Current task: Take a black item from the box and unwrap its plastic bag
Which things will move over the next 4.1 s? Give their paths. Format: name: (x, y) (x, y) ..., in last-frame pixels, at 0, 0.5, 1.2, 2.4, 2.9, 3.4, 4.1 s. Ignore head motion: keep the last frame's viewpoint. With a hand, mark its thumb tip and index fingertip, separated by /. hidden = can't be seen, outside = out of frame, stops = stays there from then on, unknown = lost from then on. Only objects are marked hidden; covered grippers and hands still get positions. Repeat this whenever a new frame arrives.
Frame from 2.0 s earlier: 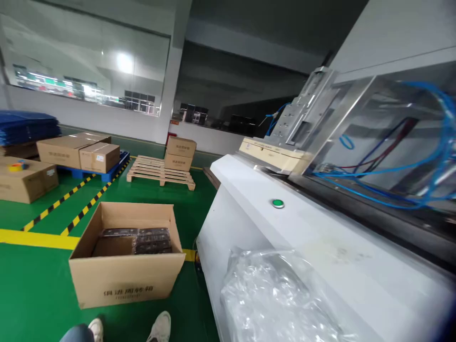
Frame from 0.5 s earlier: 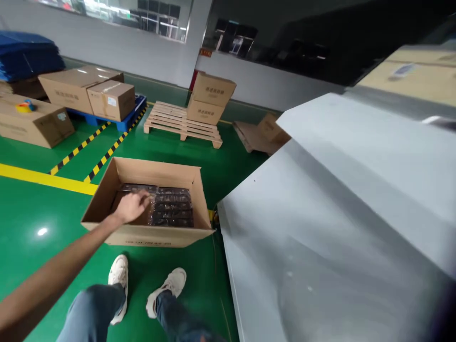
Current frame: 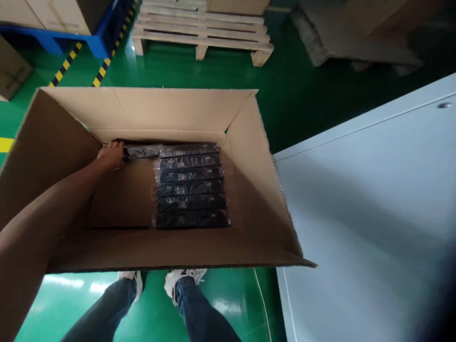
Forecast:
black plastic panel in clear bag: (139, 152) (105, 218) hidden hidden hidden hidden hidden
left hand: (120, 157)/(121, 151) (30, 298)/(16, 235) unknown
right hand: (172, 268)/(172, 282) outside unknown

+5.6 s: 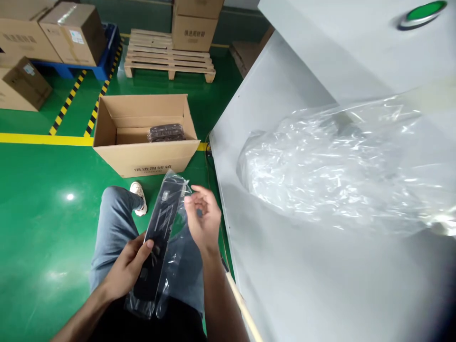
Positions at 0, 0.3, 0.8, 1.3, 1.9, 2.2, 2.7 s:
black plastic panel in clear bag: (160, 242) (162, 244) (154, 249) (136, 204) (154, 235) (159, 220) (147, 227)
left hand: (153, 239)/(158, 240) (153, 247)/(156, 244) (145, 237)/(152, 260) (129, 204)/(136, 216) (148, 224)/(153, 223) (162, 225)/(162, 222) (140, 219)/(163, 224)
right hand: (188, 193)/(189, 190) (197, 186)/(194, 192) (204, 185)/(198, 192) (159, 238)/(155, 240) (182, 198)/(170, 197) (185, 207)/(173, 203) (202, 200)/(188, 201)

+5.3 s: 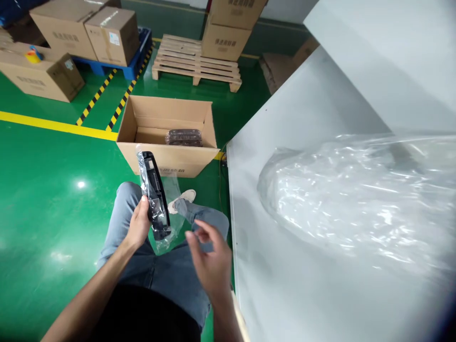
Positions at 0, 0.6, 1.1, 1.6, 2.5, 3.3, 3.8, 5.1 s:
black plastic panel in clear bag: hidden (159, 197) (168, 202) (163, 195) (149, 188) (150, 192) (155, 191) (157, 154)
right hand: (192, 229)/(196, 220) (172, 220)/(172, 207) (175, 214)/(171, 214) (172, 220)/(171, 215) (191, 217)/(194, 206) (187, 225)/(192, 213) (165, 237)/(165, 241) (179, 157)/(192, 144)

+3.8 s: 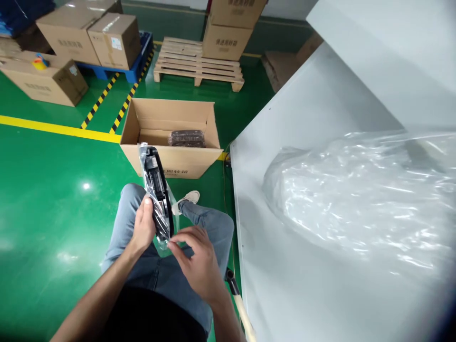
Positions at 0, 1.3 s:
black plastic panel in clear bag: (157, 193) (159, 155)
right hand: (169, 239)/(168, 243) (182, 158)/(194, 145)

